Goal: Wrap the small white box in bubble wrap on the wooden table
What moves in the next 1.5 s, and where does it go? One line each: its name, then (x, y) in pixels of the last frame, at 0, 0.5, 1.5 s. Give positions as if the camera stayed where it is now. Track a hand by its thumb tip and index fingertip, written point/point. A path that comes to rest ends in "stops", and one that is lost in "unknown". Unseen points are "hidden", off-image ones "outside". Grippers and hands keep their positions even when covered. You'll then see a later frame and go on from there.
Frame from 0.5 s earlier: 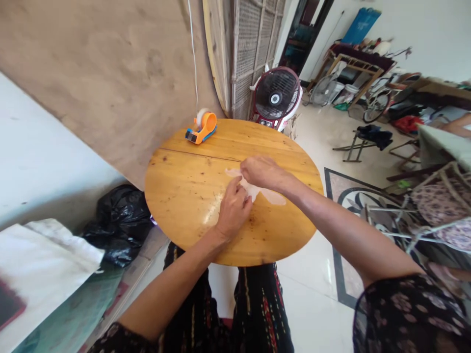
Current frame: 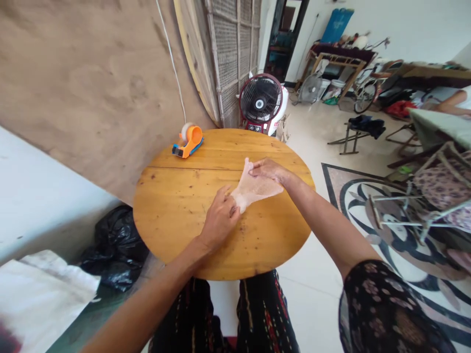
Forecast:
right hand: (251, 175)/(251, 176) (254, 175)/(252, 176) (244, 180)/(242, 183)

